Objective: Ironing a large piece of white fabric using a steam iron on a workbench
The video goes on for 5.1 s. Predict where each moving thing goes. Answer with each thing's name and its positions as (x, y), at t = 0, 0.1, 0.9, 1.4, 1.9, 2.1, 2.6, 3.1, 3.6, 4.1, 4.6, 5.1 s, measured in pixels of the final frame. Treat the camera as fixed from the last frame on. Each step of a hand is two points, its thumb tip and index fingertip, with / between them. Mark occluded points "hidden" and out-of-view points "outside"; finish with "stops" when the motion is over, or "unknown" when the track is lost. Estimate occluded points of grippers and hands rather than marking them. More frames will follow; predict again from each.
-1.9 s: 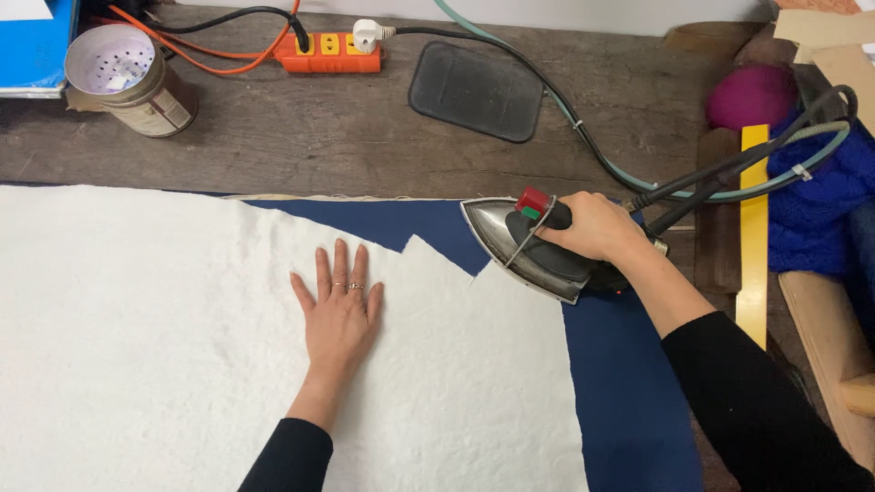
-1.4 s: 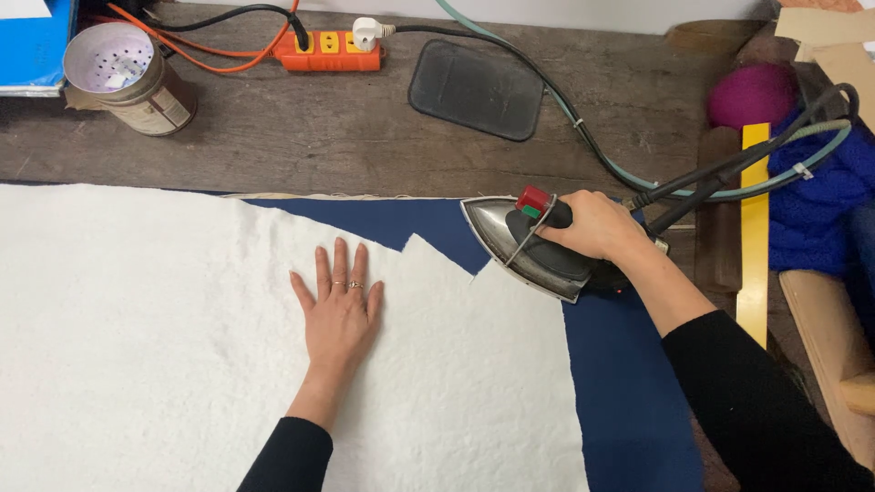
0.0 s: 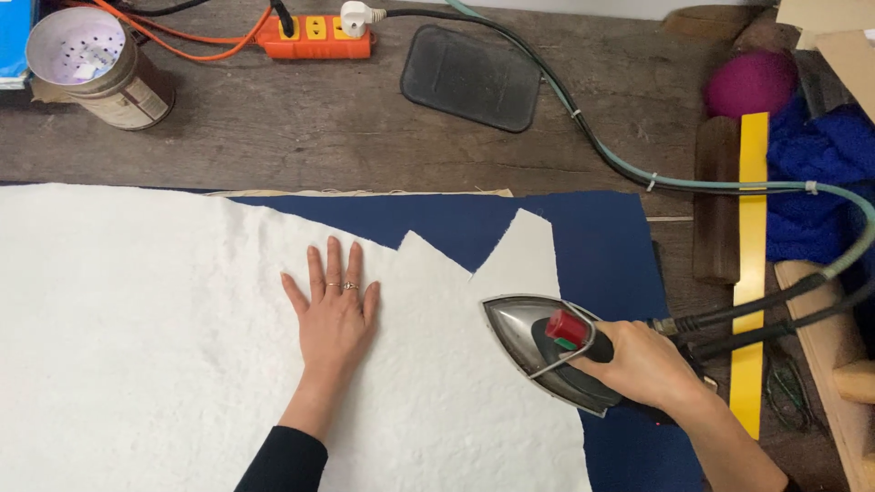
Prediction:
steam iron with red button: (574, 353) (565, 348) (444, 280) (449, 289) (401, 289) (357, 279) (352, 278) (438, 281) (472, 283) stops
left hand: (376, 286)/(356, 245) (375, 285)/(355, 244) (360, 281)/(337, 244) (337, 268)/(333, 231) (255, 260)/(239, 221) (242, 259)/(223, 222) (247, 260)/(227, 227) (247, 260)/(232, 230) (368, 263)/(353, 225) stops
right hand: (567, 359)/(580, 349) (559, 356)/(574, 353) (444, 276)/(458, 242) (436, 298)/(455, 257) (394, 291)/(407, 256) (338, 275)/(358, 242) (339, 269)/(356, 235) (428, 275)/(448, 252) (467, 273)/(486, 242) stops

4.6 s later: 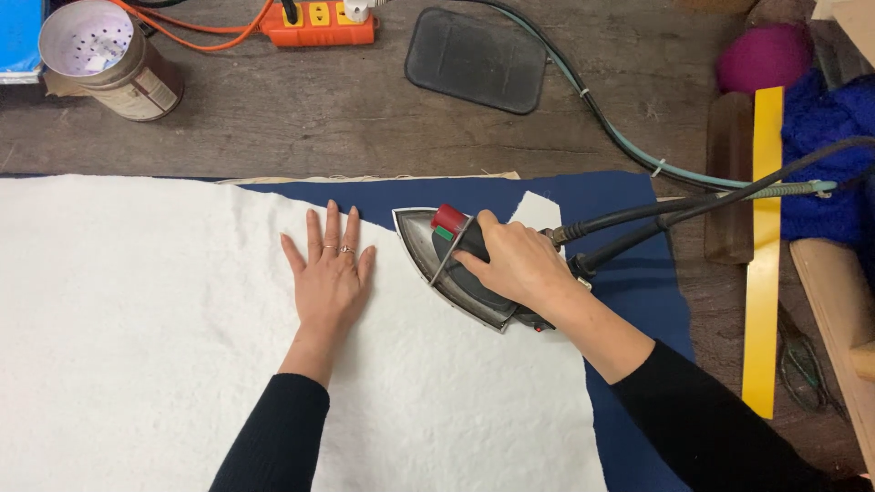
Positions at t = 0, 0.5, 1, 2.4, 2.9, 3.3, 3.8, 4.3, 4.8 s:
steam iron with red button: (474, 267) (477, 269) (477, 270) (479, 270) (497, 329) (538, 366) stops
left hand: (373, 246)/(355, 211) (372, 250)/(355, 213) (372, 251)/(355, 214) (375, 250)/(357, 215) (375, 253)/(357, 216) (373, 255)/(356, 215) (408, 286)/(397, 246) stops
right hand: (469, 255)/(485, 218) (465, 258)/(485, 222) (466, 258)/(488, 221) (467, 260)/(488, 225) (482, 344)/(490, 310) (534, 394)/(547, 370) (533, 387)/(527, 345) stops

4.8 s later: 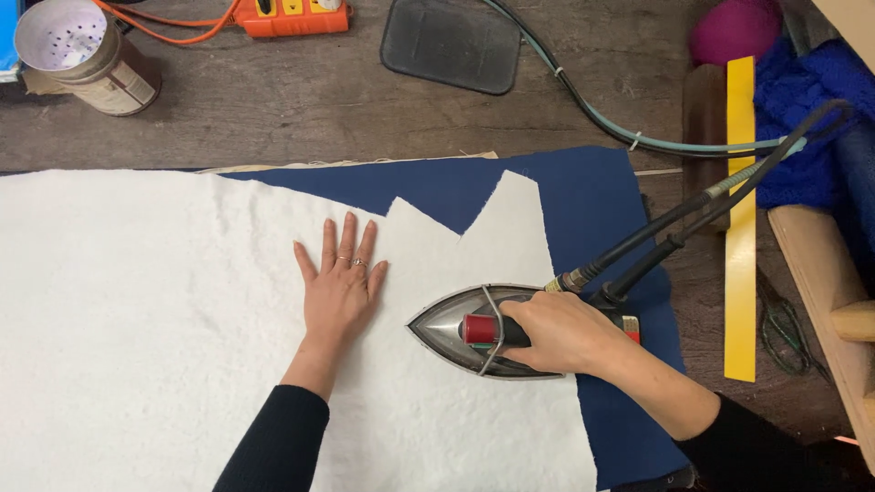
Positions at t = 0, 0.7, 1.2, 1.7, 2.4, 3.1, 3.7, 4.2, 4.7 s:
steam iron with red button: (513, 331) hidden hidden (514, 332) (470, 372) (568, 389) (567, 392) (569, 400) (573, 407)

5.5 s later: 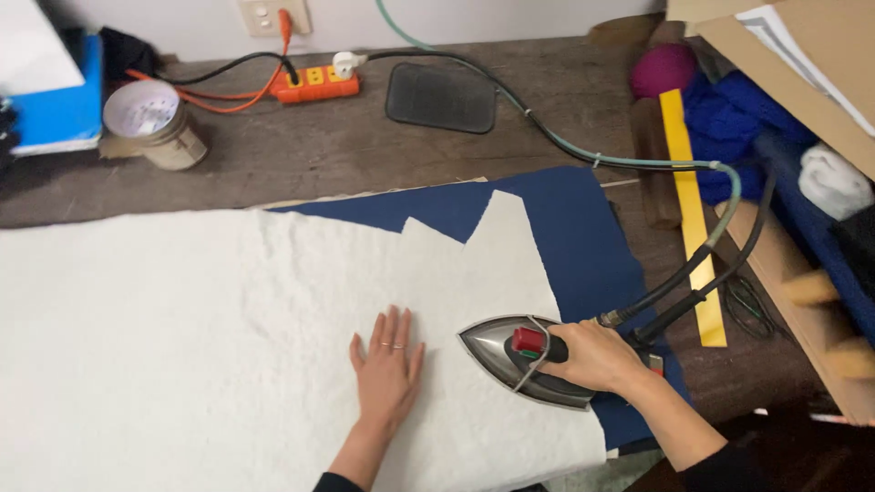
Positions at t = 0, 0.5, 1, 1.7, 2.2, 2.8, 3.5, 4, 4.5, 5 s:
steam iron with red button: (548, 361) (457, 357) (511, 343) (557, 298) (559, 297) (560, 298) (561, 298) (559, 298) (552, 294) (545, 291)
left hand: (420, 343)/(407, 308) (365, 320)/(353, 286) (368, 319)/(354, 285) (456, 323)/(442, 284) (457, 321)/(443, 284) unknown
right hand: (537, 364)/(543, 353) (443, 352)/(466, 328) (501, 330)/(527, 323) (554, 276)/(578, 269) (555, 274)/(580, 267) (559, 275)/(579, 268) (559, 276)/(581, 269) (554, 275)/(575, 274) (547, 263)/(564, 281) (542, 256)/(559, 278)

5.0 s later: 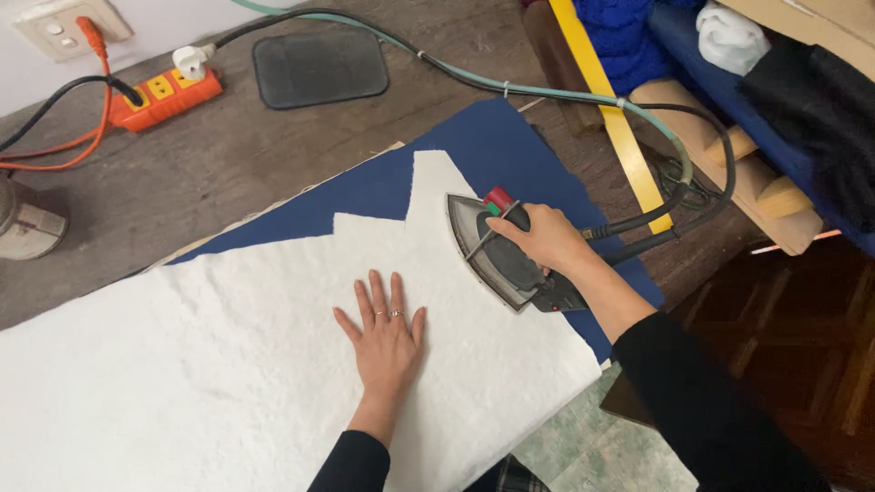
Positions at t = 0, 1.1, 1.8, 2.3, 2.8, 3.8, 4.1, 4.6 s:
steam iron with red button: (509, 251) (512, 258) (534, 307) stops
right hand: (495, 219)/(517, 233) (497, 230)/(519, 228) (541, 310)/(530, 274) (541, 307)/(536, 273) stops

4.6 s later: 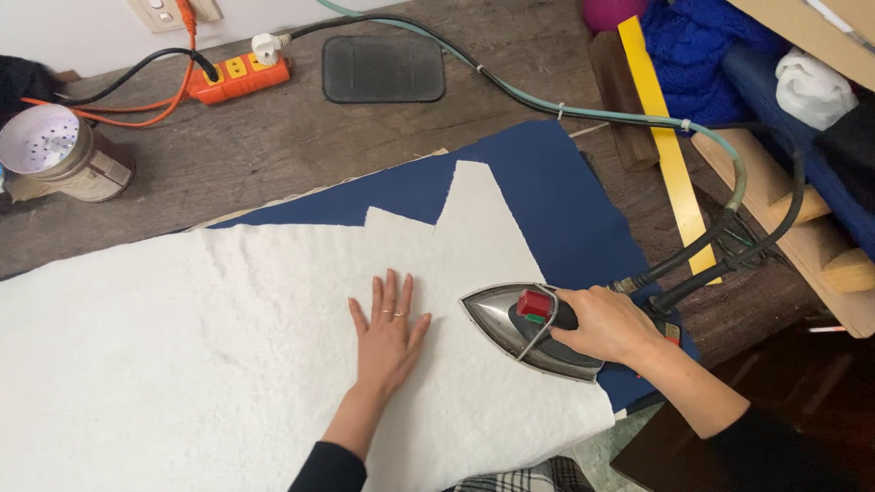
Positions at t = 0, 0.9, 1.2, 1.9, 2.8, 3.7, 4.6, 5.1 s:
steam iron with red button: (551, 331) (496, 360) (494, 361) (495, 360) (494, 360) (495, 359) (386, 427) (376, 441)
left hand: (426, 317)/(409, 277) (341, 349)/(316, 310) (342, 345)/(320, 311) (343, 344)/(320, 309) (343, 343)/(320, 309) (340, 344)/(319, 309) (204, 435)/(176, 399) (206, 435)/(180, 403)
right hand: (550, 330)/(556, 297) (502, 378)/(508, 358) (499, 377)/(485, 349) (499, 374)/(483, 346) (500, 375)/(485, 347) (493, 376)/(479, 350) (376, 459)/(394, 430) (361, 472)/(355, 430)

